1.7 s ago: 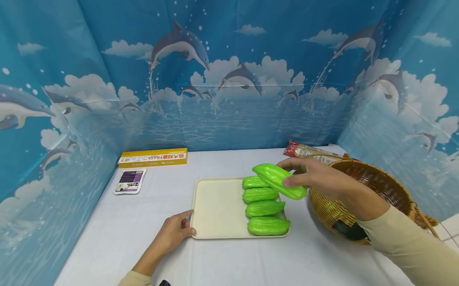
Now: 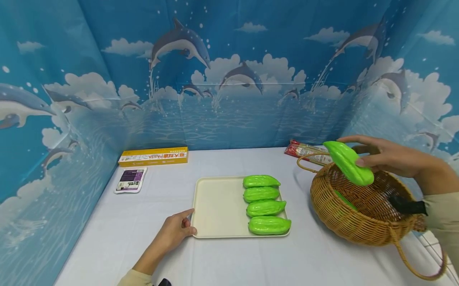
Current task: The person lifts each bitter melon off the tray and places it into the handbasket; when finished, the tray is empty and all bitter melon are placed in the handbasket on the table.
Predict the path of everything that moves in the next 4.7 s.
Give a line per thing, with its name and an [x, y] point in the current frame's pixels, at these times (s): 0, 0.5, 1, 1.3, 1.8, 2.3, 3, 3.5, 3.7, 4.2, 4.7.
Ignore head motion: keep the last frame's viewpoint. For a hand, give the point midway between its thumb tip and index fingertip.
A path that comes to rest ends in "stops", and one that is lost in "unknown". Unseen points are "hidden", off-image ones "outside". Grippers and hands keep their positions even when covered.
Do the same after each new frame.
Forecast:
green bitter melon: [349, 163] [362, 172] [357, 177] [354, 179] [358, 184] [352, 191] [352, 197] stops
right hand: [352, 149] [362, 159] [359, 165] [356, 168] [361, 173] [350, 182] [353, 184] [350, 186] [349, 182] [359, 167] [335, 174]

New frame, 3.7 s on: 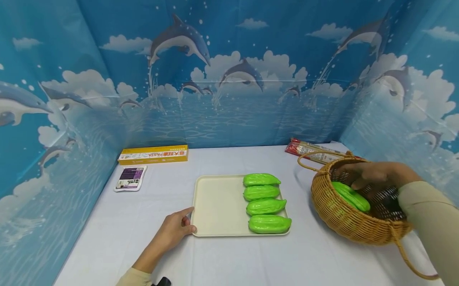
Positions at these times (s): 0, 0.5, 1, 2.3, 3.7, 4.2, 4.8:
right hand: [350, 180] [361, 165] [336, 172] [279, 225] stops

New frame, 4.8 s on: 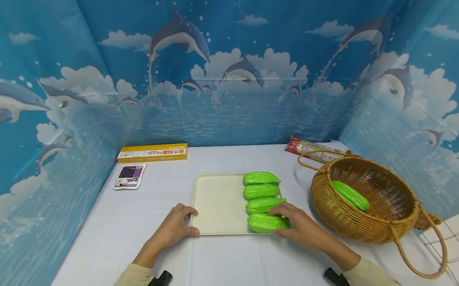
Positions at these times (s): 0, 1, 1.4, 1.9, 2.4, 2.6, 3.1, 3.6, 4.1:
green bitter melon: [269, 222] [282, 217] [301, 203] [330, 179] [349, 172] [355, 175] [361, 183] [356, 190] [352, 198]
right hand: [277, 226] [291, 215] [310, 199] [336, 172] [352, 163] [354, 163] [357, 171] [350, 180] [343, 183]

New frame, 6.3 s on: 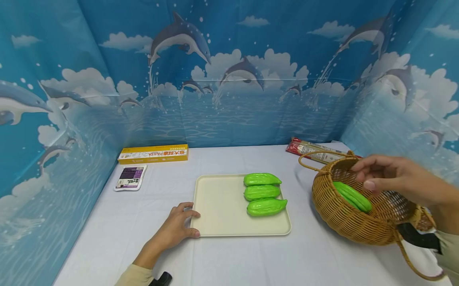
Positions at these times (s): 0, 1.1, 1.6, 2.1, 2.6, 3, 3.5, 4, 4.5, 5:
green bitter melon: [266, 207] [266, 207] [266, 207] [266, 207] [266, 208] [264, 209] [263, 210] [262, 208] [266, 203] [278, 199]
right hand: [366, 176] [307, 203] [288, 198] [280, 200] [276, 205] [273, 207] [270, 209] [270, 208] [274, 203] [284, 195]

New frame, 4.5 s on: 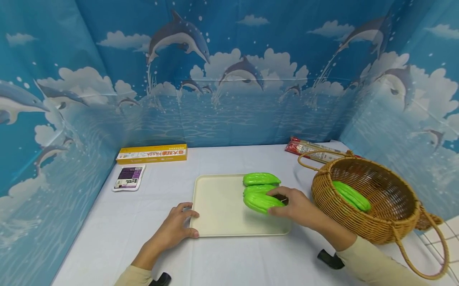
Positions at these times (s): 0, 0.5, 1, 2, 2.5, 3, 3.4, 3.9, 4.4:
green bitter melon: [265, 203] [278, 199] [297, 193] [343, 168] [356, 169] [367, 180] [363, 189] [356, 193] [354, 197]
right hand: [274, 203] [284, 195] [302, 187] [348, 159] [357, 157] [362, 167] [357, 176] [351, 181] [349, 186]

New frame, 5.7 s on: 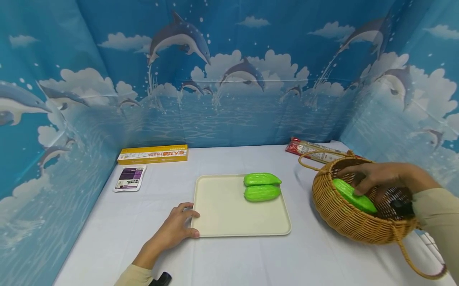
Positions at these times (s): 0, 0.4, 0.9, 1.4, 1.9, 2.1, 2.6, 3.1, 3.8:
right hand: [352, 181] [356, 179] [360, 174] [354, 160] [319, 168] [315, 163] [301, 164] [282, 179] [272, 186]

